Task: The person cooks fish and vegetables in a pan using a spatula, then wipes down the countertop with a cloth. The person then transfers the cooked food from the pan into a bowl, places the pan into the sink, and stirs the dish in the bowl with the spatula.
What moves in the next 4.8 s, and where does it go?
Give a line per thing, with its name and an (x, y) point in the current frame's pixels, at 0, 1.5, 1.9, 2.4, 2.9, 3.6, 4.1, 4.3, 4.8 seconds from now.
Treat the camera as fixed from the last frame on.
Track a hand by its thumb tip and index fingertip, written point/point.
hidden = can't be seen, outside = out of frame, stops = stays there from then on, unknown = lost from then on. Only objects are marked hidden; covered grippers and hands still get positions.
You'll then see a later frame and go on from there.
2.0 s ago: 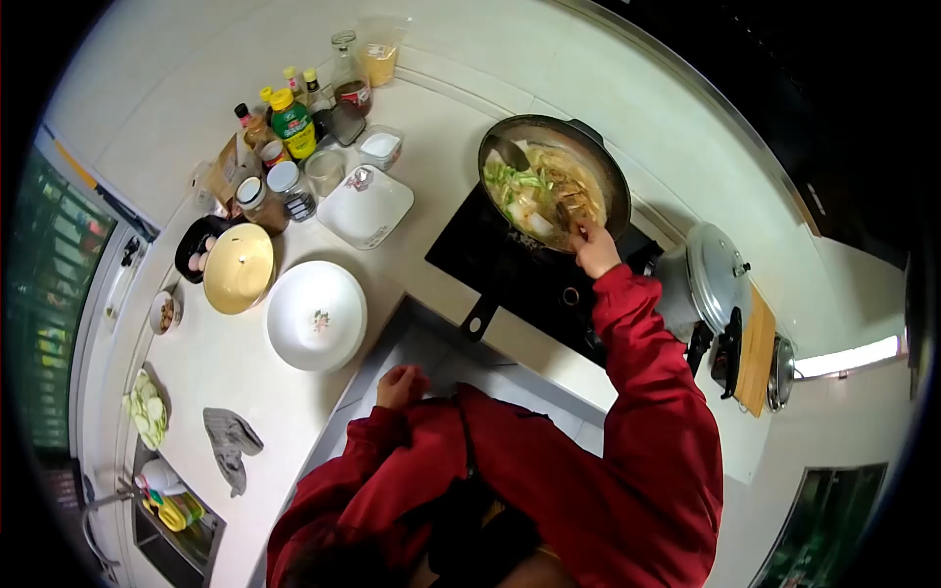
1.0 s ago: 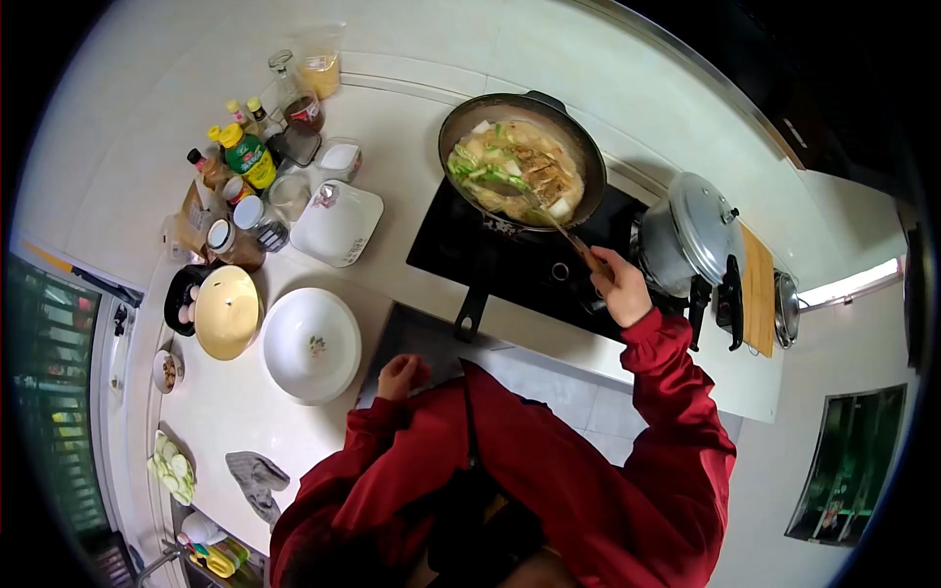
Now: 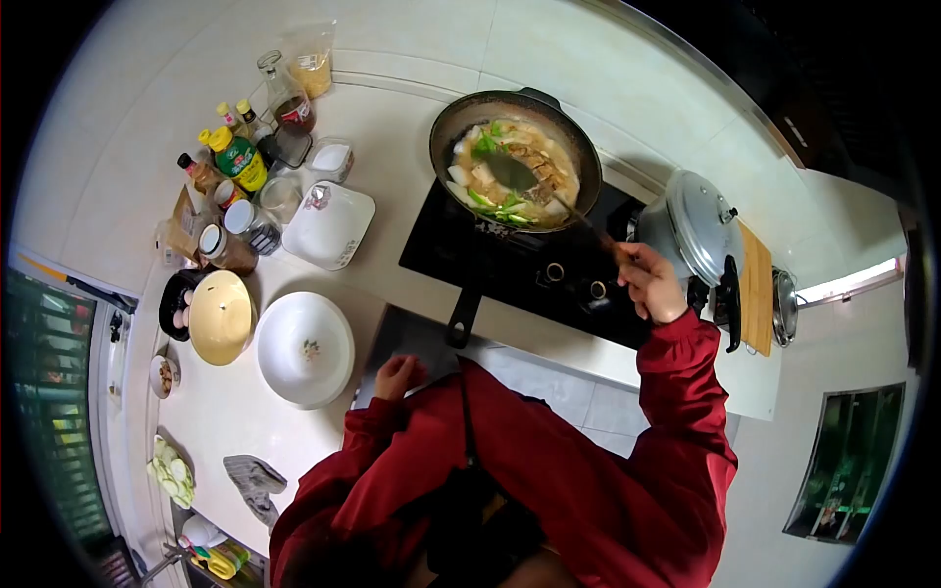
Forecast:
metal spatula with wooden handle: (569, 210) (614, 236) (549, 231) (535, 169) (544, 146) (607, 167) (597, 214) (578, 213) (609, 188)
right hand: (627, 268)/(621, 249) (692, 298)/(682, 269) (593, 284)/(592, 258) (571, 206)/(571, 181) (594, 186)/(582, 162) (649, 210)/(647, 191) (627, 232)/(634, 246) (613, 235)/(618, 245) (648, 205)/(646, 195)

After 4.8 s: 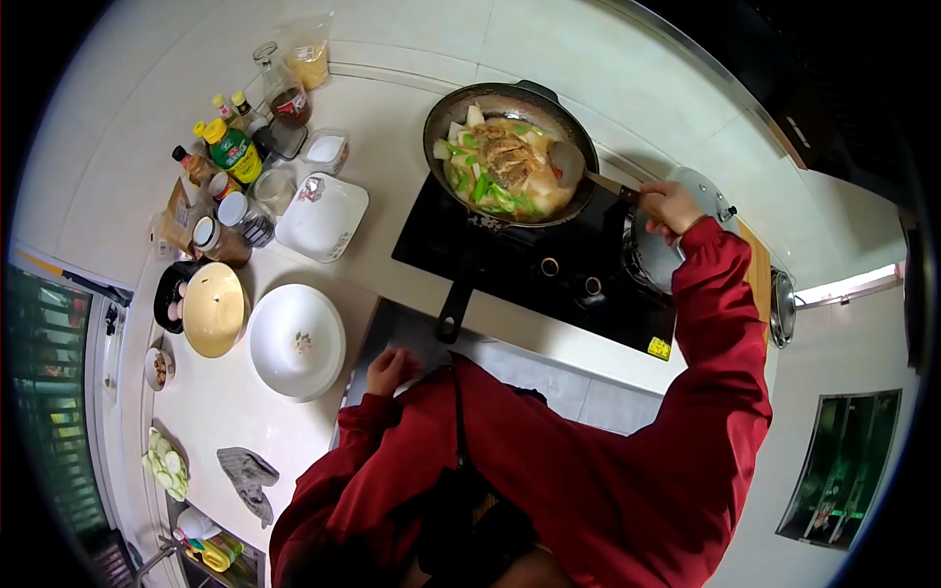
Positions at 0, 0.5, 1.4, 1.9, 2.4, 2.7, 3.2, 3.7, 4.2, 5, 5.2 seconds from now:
metal spatula with wooden handle: (604, 182) (604, 175) (612, 168) (589, 154) (523, 134) (534, 136) (506, 158) (564, 174) (517, 170) (517, 147) (513, 174)
right hand: (644, 201)/(642, 190) (650, 152)/(643, 161) (638, 164)/(639, 163) (628, 162)/(626, 157) (558, 165)/(541, 150) (562, 165)/(551, 158) (542, 166)/(540, 162) (627, 197)/(616, 183) (570, 193)/(564, 183) (581, 193)/(557, 183) (586, 219)/(560, 210)

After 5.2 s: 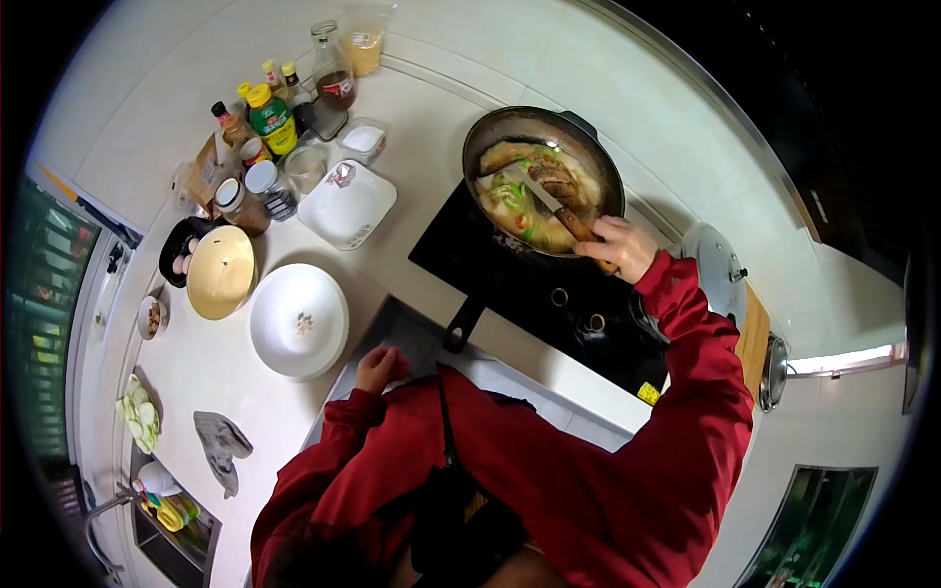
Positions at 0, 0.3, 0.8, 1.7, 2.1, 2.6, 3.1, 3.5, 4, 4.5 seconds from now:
metal spatula with wooden handle: (548, 201) (617, 184) (621, 219) (619, 203) (567, 178) (614, 201) (582, 244) (547, 200) (578, 145) (577, 201)
right hand: (609, 258)/(586, 245) (645, 229)/(642, 218) (665, 231)/(662, 226) (641, 222)/(640, 211) (599, 213)/(579, 200) (672, 246)/(665, 230) (617, 277)/(608, 265) (596, 223)/(595, 210) (610, 166)/(611, 154) (614, 231)/(600, 220)

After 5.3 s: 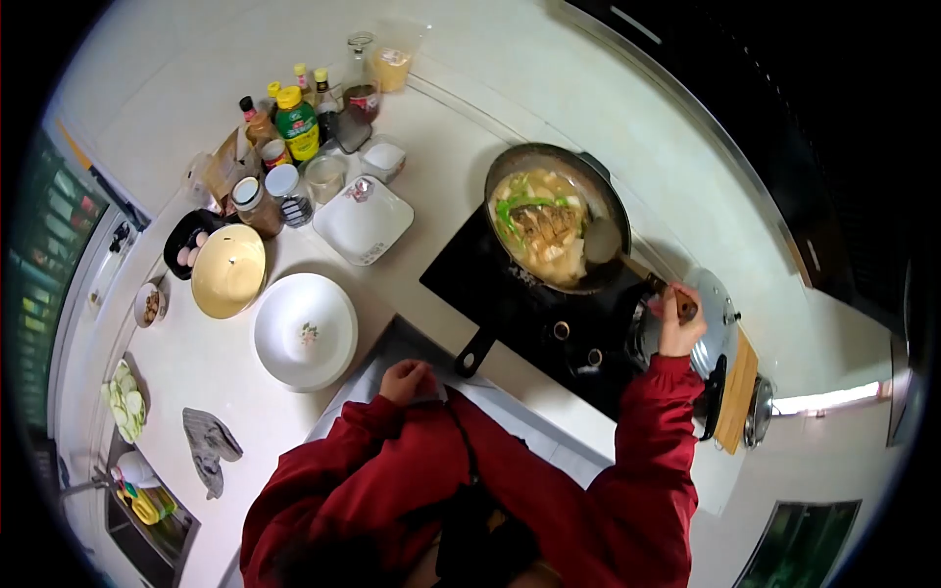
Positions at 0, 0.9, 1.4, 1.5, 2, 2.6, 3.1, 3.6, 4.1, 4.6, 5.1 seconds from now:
metal spatula with wooden handle: (637, 269) (659, 284) (651, 294) (647, 293) (637, 291) (698, 311) (672, 473) (625, 563) (697, 373) (627, 225) (599, 224)
left hand: (426, 367)/(429, 370) (412, 365)/(419, 368) (417, 363)/(423, 366) (417, 363)/(423, 365) (412, 363)/(418, 366) (418, 363)/(424, 366) (418, 361)/(425, 365) (415, 366)/(421, 370) (413, 370)/(419, 374) (397, 372)/(404, 373) (385, 379)/(392, 380)
right hand: (672, 291)/(674, 285) (686, 318)/(689, 316) (699, 344)/(698, 340) (694, 343)/(693, 337) (682, 338)/(679, 333) (840, 387)/(833, 368) (859, 483)/(862, 465) unknown

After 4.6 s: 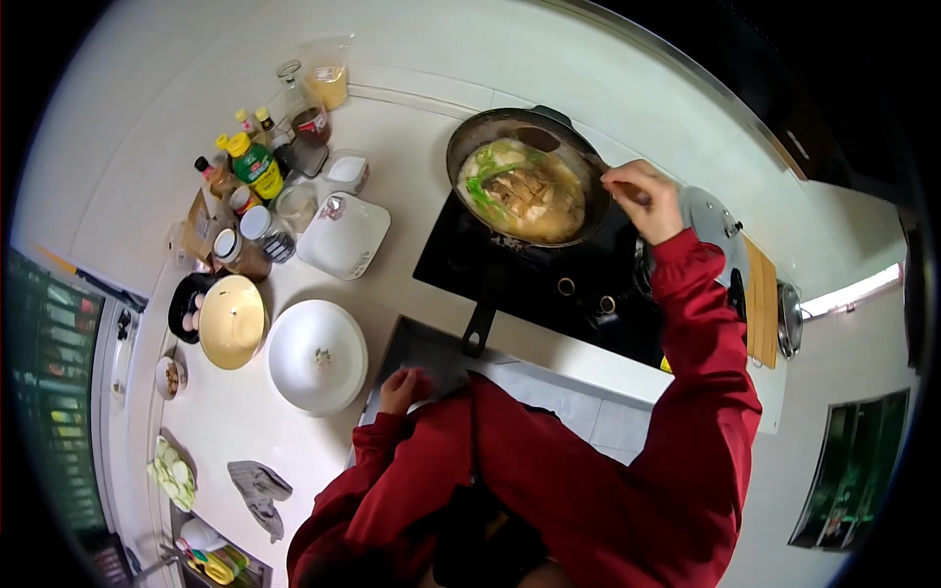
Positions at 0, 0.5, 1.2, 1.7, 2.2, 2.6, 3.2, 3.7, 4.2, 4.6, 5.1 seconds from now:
metal spatula with wooden handle: (581, 159) (557, 169) (531, 172) (606, 179) (593, 248) (583, 242) (576, 233) stops
large round white bowl with flower print: (318, 357) (318, 357) (318, 357) (318, 357) (318, 357) (315, 357) (275, 441) outside outside (242, 562) (335, 499)
gray cloth: (259, 491) (259, 491) (259, 491) (259, 491) (259, 491) (259, 491) (259, 491) (262, 493) (261, 533) (315, 532) (417, 517)
left hand: (413, 370)/(420, 371) (403, 381)/(410, 380) (423, 371)/(430, 371) (431, 377)/(438, 378) (417, 377)/(424, 378) (325, 386)/(338, 383) (302, 484)/(306, 475) outside outside outside (323, 538)/(327, 528)
right hand: (618, 189)/(612, 180) (596, 198)/(582, 189) (592, 207)/(578, 202) (648, 211)/(646, 204) (586, 293)/(582, 274) (590, 310)/(593, 269) (394, 400)/(386, 392) (272, 520)/(245, 495) (264, 559)/(249, 558) (236, 541)/(234, 538) (406, 519)/(388, 515)

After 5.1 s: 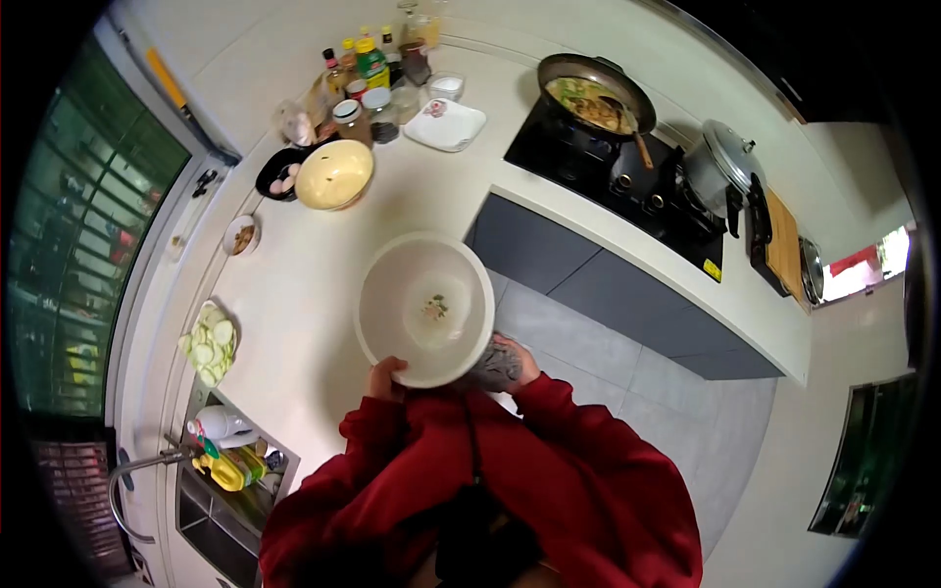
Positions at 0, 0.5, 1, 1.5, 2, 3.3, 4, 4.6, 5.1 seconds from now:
large round white bowl with flower print: (426, 309) (422, 233) (414, 202) stops
gray cloth: (496, 366) (562, 292) (576, 179) (545, 168) (673, 239) (726, 240) (770, 318) (778, 309) (802, 312)
left hand: (399, 363)/(403, 355) (406, 277)/(409, 279) (403, 244)/(404, 247) (400, 235)/(404, 243) (500, 287)/(496, 281) (661, 292)/(654, 292) (694, 368)/(685, 367) (739, 399)/(734, 396) (778, 365)/(774, 365)
right hand: (497, 338)/(477, 338) (569, 275)/(563, 272) (571, 177)/(584, 164) (537, 171)/(544, 154) (670, 236)/(674, 222) (730, 242)/(736, 233) (772, 311)/(777, 303) (785, 317)/(787, 304) (811, 318)/(811, 313)

